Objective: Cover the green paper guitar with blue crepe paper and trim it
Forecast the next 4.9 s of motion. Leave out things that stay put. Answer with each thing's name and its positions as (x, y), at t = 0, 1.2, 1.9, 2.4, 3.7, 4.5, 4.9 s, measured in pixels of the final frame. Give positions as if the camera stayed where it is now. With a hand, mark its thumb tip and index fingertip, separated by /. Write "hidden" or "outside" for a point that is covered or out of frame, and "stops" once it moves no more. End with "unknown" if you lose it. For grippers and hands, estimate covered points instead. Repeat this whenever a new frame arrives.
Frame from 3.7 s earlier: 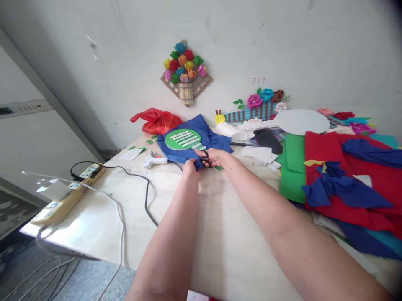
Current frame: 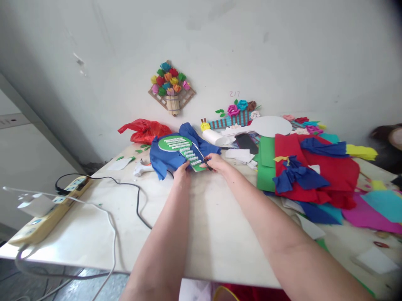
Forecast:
green paper guitar with blue crepe paper: (180, 147) (185, 141) (199, 138) (197, 138) (199, 137) stops
black-handled scissors: (203, 157) (215, 149) (220, 147) (233, 142) (208, 146) (214, 148) (212, 149)
left hand: (190, 161)/(184, 158) (194, 157)/(190, 155) (200, 160)/(196, 153) (193, 157)/(197, 154) (190, 157)/(197, 154) (192, 157)/(200, 156) (190, 154)/(200, 152)
right hand: (198, 166)/(202, 161) (206, 147)/(211, 150) (211, 142)/(215, 145) (223, 142)/(227, 140) (198, 149)/(205, 147) (205, 147)/(211, 145) (206, 146)/(212, 143)

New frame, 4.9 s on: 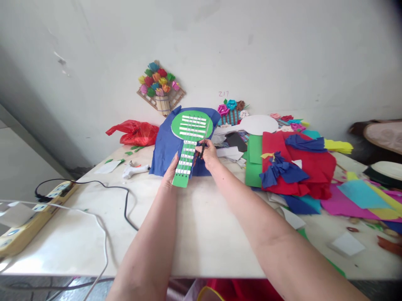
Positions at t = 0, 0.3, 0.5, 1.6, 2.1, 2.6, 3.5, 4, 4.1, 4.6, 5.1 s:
green paper guitar with blue crepe paper: (190, 136) (198, 138) (199, 140) (186, 150) (186, 150) (186, 148) (181, 148) (184, 148) (185, 148) (195, 150) (195, 151)
black-handled scissors: (202, 148) (206, 145) (204, 146) (217, 143) (217, 147) (217, 151) (212, 149) (225, 143) (225, 143) (233, 142) (231, 146)
left hand: (179, 154)/(189, 152) (183, 158)/(185, 152) (193, 163)/(190, 155) (168, 157)/(174, 157) (165, 157)/(172, 155) (162, 155)/(172, 154) (178, 154)/(175, 153) (179, 155)/(176, 152) (180, 156)/(177, 152) (185, 158)/(181, 151) (184, 158)/(182, 154)
right hand: (195, 146)/(201, 143) (200, 146)/(205, 142) (199, 147)/(204, 144) (209, 148)/(213, 145) unknown

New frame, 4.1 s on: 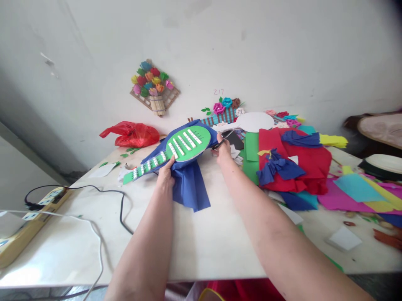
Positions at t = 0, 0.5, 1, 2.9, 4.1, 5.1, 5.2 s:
green paper guitar with blue crepe paper: (181, 149) (191, 150) (191, 151) (178, 144) (176, 142) (181, 149) (181, 149)
black-handled scissors: (221, 142) (229, 141) (227, 145) (207, 154) (213, 145) (217, 144) (217, 144)
right hand: (219, 133)/(219, 138) (222, 138)/(217, 139) (216, 147)/(215, 143) (199, 150)/(201, 148) (207, 148)/(210, 143) (209, 143)/(209, 142) (209, 142)/(209, 143)

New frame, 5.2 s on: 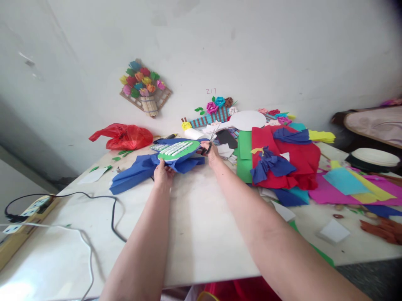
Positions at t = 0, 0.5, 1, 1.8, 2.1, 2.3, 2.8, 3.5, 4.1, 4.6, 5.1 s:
green paper guitar with blue crepe paper: (174, 150) (173, 151) (174, 153) (170, 144) (175, 145) (179, 147) (177, 149) (170, 149) (168, 149) (165, 148) (154, 144)
black-handled scissors: (210, 144) (210, 144) (210, 146) (214, 145) (220, 145) (220, 142) (217, 139) (208, 145) (207, 147) (217, 144) hidden
left hand: (163, 158)/(166, 159) (164, 156)/(165, 153) (174, 159)/(154, 168) (169, 159)/(158, 153) (168, 160)/(161, 152) (169, 161)/(162, 153) (168, 161)/(160, 153) (163, 161)/(153, 154) (162, 161)/(152, 154) (160, 161)/(150, 154) (153, 159)/(142, 155)
right hand: (202, 142)/(202, 143) (202, 142)/(202, 143) (202, 146)/(202, 146) (212, 139)/(209, 143) (213, 137)/(208, 142) (210, 140)/(207, 140) (211, 144)/(212, 136) (204, 155)/(203, 144) (202, 156)/(203, 147) (208, 147)/(212, 143) unknown

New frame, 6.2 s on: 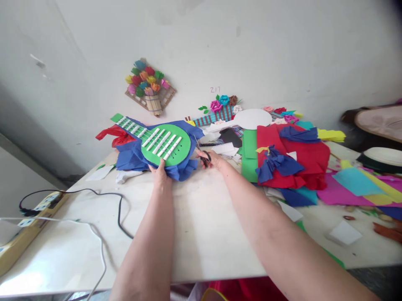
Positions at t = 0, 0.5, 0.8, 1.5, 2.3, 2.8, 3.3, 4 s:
green paper guitar with blue crepe paper: (161, 143) (162, 143) (162, 144) (164, 144) (167, 144) (167, 143) (170, 144) (173, 145)
left hand: (164, 158)/(152, 155) (165, 159)/(153, 155) (165, 159)/(153, 155) (166, 159)/(155, 154) (167, 159)/(158, 154) (168, 160)/(158, 154) (168, 160)/(160, 155) (170, 160)/(162, 154)
right hand: (196, 149)/(197, 159) (196, 149)/(198, 158) (196, 150)/(198, 158) (196, 149)/(198, 157) (197, 148)/(200, 156) (199, 148)/(202, 156) (203, 154)/(202, 152) (203, 149)/(201, 150)

